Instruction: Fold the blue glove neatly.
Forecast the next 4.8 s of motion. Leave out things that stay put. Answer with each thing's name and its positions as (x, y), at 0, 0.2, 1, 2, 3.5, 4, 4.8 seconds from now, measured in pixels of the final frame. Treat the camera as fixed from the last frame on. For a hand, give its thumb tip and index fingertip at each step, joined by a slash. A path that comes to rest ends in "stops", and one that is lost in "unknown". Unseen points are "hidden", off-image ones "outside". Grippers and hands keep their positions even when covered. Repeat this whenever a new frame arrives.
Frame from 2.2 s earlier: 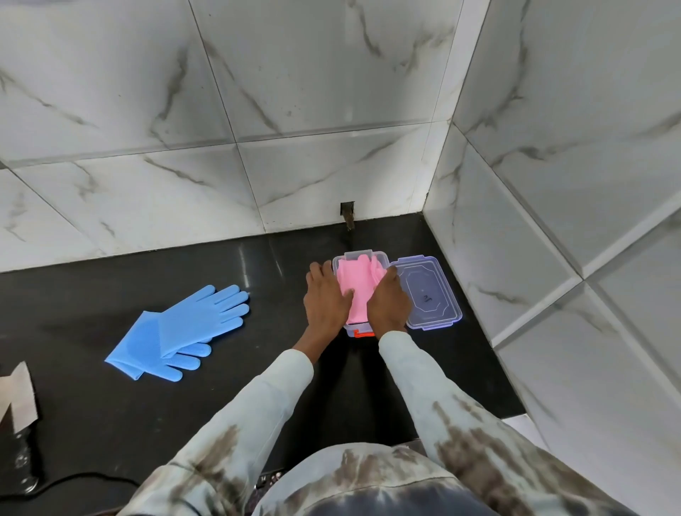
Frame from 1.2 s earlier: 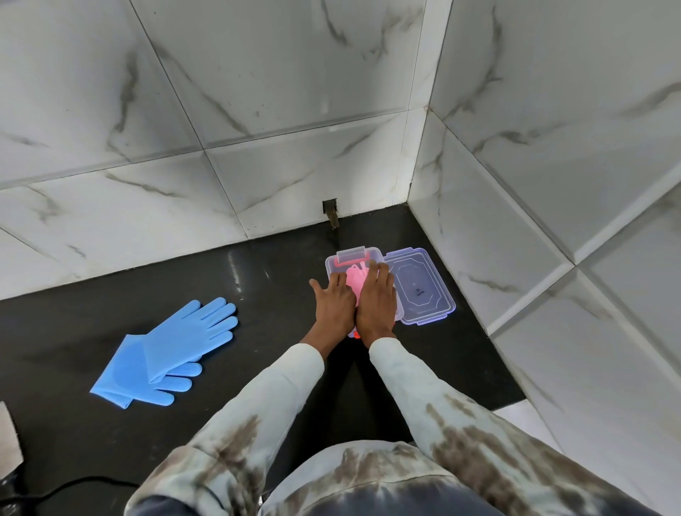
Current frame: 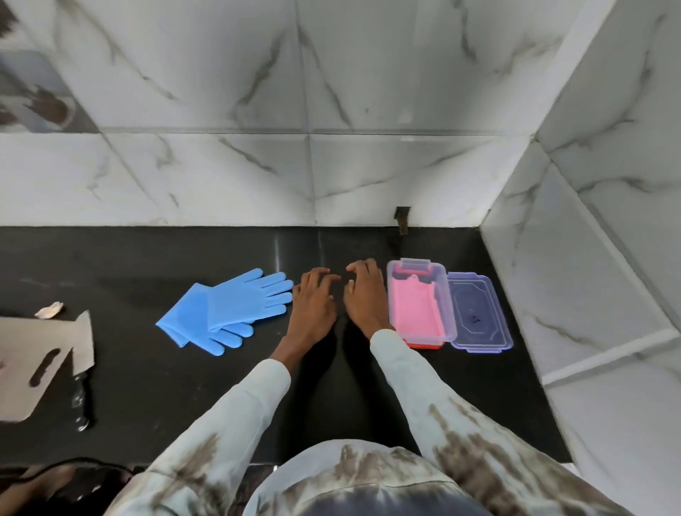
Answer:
blue rubber glove: (245, 299) (232, 299) (264, 281) (321, 313) (289, 346) (289, 346) (289, 320)
blue rubber glove: (193, 321) (193, 321) (193, 321) (193, 321) (261, 310) (329, 291) (345, 319)
left hand: (331, 296)/(336, 277) (269, 306)/(266, 280) (238, 263)/(240, 277) (308, 313)/(317, 295) (271, 290)/(259, 285) (321, 231)/(312, 238) (287, 319)/(276, 299)
right hand: (351, 281)/(350, 268) (309, 297)/(305, 281) (287, 282)/(285, 282) (338, 318)/(340, 308) (286, 299)/(293, 295) (328, 292)/(321, 288) (358, 319)/(367, 307)

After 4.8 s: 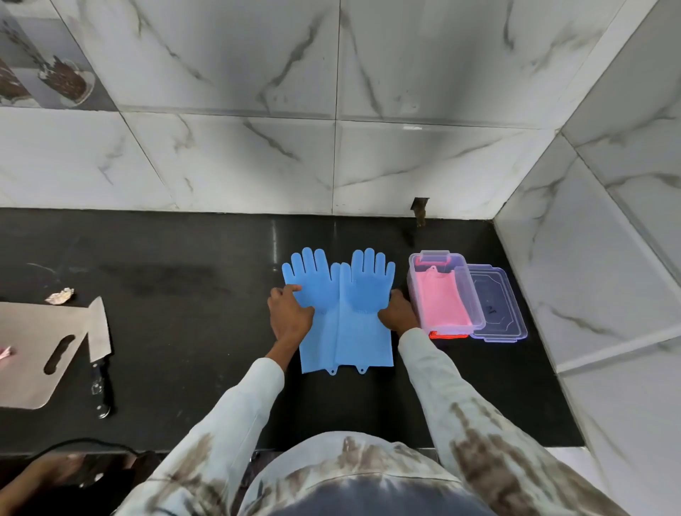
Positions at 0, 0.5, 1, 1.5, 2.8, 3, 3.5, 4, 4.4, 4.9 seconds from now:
blue rubber glove: (317, 309) (321, 308) (316, 305) (317, 305) (316, 301) (316, 301) (285, 342) (340, 336) (316, 306) (315, 303)
blue rubber glove: (366, 309) (370, 304) (371, 306) (370, 305) (368, 302) (363, 301) (314, 305) stops
left hand: (310, 308)/(298, 288) (298, 318)/(297, 294) (295, 312)/(291, 290) (299, 308)/(294, 289) (302, 302)/(295, 289) (302, 304)/(295, 292) (287, 289)/(294, 306) (296, 295)/(294, 305) (295, 294)/(290, 302) (298, 291)/(286, 287)
right hand: (380, 309)/(387, 297) (388, 302)/(396, 284) (390, 303)/(396, 292) (389, 303)/(391, 289) (382, 302)/(382, 289) (370, 295)/(373, 279) (300, 298)/(294, 290) (340, 296)/(345, 299) (339, 288)/(345, 289) (334, 285)/(343, 286)

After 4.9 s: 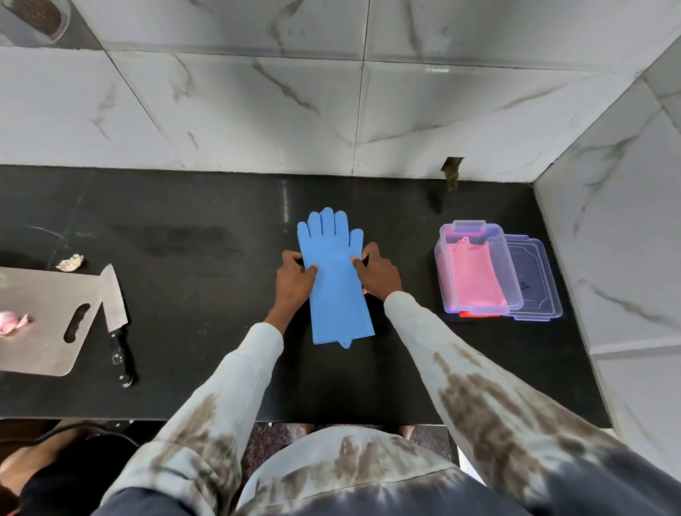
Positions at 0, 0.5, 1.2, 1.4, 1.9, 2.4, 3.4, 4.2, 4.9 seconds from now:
blue rubber glove: (336, 280) (336, 279) (335, 279) (338, 280) (337, 282) (337, 271) (333, 275) (329, 268) (321, 262)
blue rubber glove: (335, 277) (335, 276) (335, 276) (338, 276) (337, 278) (334, 259) (330, 256) (328, 256) (323, 249)
left hand: (316, 264)/(303, 258) (309, 264)/(303, 264) (310, 268)/(301, 290) (314, 271)/(313, 293) (317, 300)/(327, 280) (321, 284)/(326, 289) (308, 280)/(316, 285) (306, 265)/(303, 281) (307, 266)/(304, 280)
right hand: (356, 258)/(365, 258) (356, 262)/(363, 231) (358, 277)/(360, 261) (366, 280)/(361, 275) (375, 291)/(361, 291) (376, 297)/(363, 285) (367, 275)/(367, 291) (357, 261)/(362, 267) (327, 271)/(333, 242)

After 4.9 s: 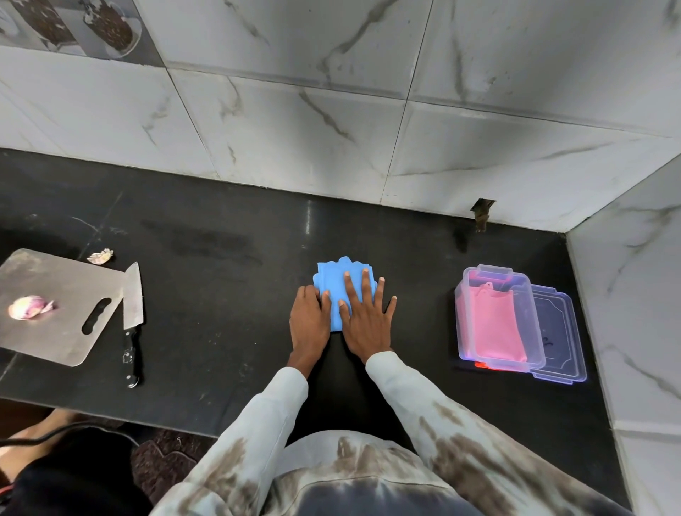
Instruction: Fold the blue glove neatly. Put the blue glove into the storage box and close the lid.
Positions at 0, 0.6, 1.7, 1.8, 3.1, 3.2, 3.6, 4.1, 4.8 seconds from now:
blue rubber glove: (338, 289) (337, 288) (388, 299) (422, 299) (586, 350) (587, 350) (571, 340) (569, 337) (631, 368)
blue rubber glove: (343, 277) (342, 277) (375, 275) (399, 270) (506, 301) (507, 302) (499, 297) (496, 297) (516, 305)
left hand: (324, 292)/(319, 304) (327, 286)/(315, 287) (353, 270)/(349, 278) (378, 264)/(371, 271) (504, 340)/(492, 307) (506, 344)/(491, 303) (499, 340)/(484, 291) (496, 337)/(482, 291) (540, 350)/(535, 333)
right hand: (344, 300)/(353, 271) (342, 299)/(350, 273) (400, 273)/(410, 271) (426, 267)/(438, 265) (495, 316)/(533, 297) (496, 318)/(530, 296) (486, 331)/(510, 298) (480, 335)/(502, 299) (562, 369)/(589, 354)

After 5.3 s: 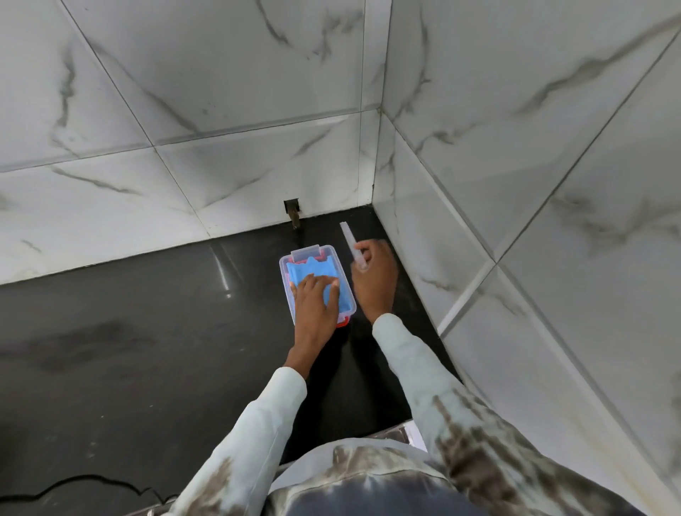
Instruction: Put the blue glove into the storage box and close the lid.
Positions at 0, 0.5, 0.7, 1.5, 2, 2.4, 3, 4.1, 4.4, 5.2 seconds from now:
blue rubber glove: (313, 273) (298, 284) (298, 284) hidden hidden hidden hidden hidden hidden hidden
clear storage box with red latches: (317, 286) (317, 286) (317, 286) (314, 290) (314, 289) (316, 291) (317, 291) (318, 284) (314, 303) (329, 314)
clear plastic box lid: (354, 247) (314, 263) (317, 279) (315, 285) (314, 285) (316, 287) (317, 287) (317, 278) (315, 297) (329, 309)
left hand: (335, 284)/(336, 283) (285, 282)/(291, 280) (280, 281)/(283, 283) (292, 296)/(283, 299) (291, 295)/(283, 294) (292, 300)/(283, 293) (294, 300)/(283, 295) (342, 306)/(333, 306) (314, 294)/(316, 295) (297, 289)/(294, 296)
right hand: (356, 257)/(358, 247) (286, 295)/(293, 268) (286, 294)/(291, 273) (331, 280)/(341, 258) (339, 269)/(344, 260) (339, 275)/(343, 266) (342, 278)/(348, 281) (353, 285)/(358, 286) (360, 287)/(354, 283) (355, 265)/(362, 265)

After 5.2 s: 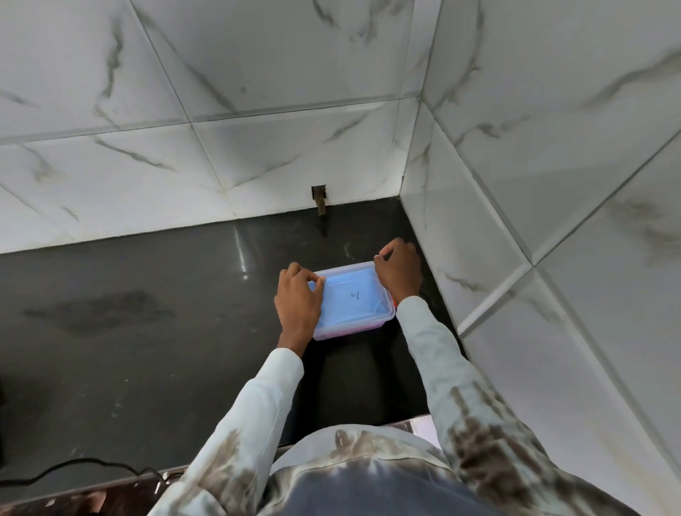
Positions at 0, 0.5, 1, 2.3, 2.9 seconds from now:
clear storage box with red latches: (349, 303) (350, 294) (344, 274) (351, 268) (353, 267)
clear plastic box lid: (349, 298) (350, 290) (344, 269) (351, 264) (353, 263)
left hand: (320, 276)/(316, 282) (318, 271)/(312, 275) (328, 282)/(323, 282) (348, 298)/(342, 292) (358, 298)/(345, 280)
right hand: (379, 257)/(386, 257) (370, 307)/(377, 329) (353, 300)/(363, 263) (362, 309)/(370, 270) (366, 298)/(373, 270)

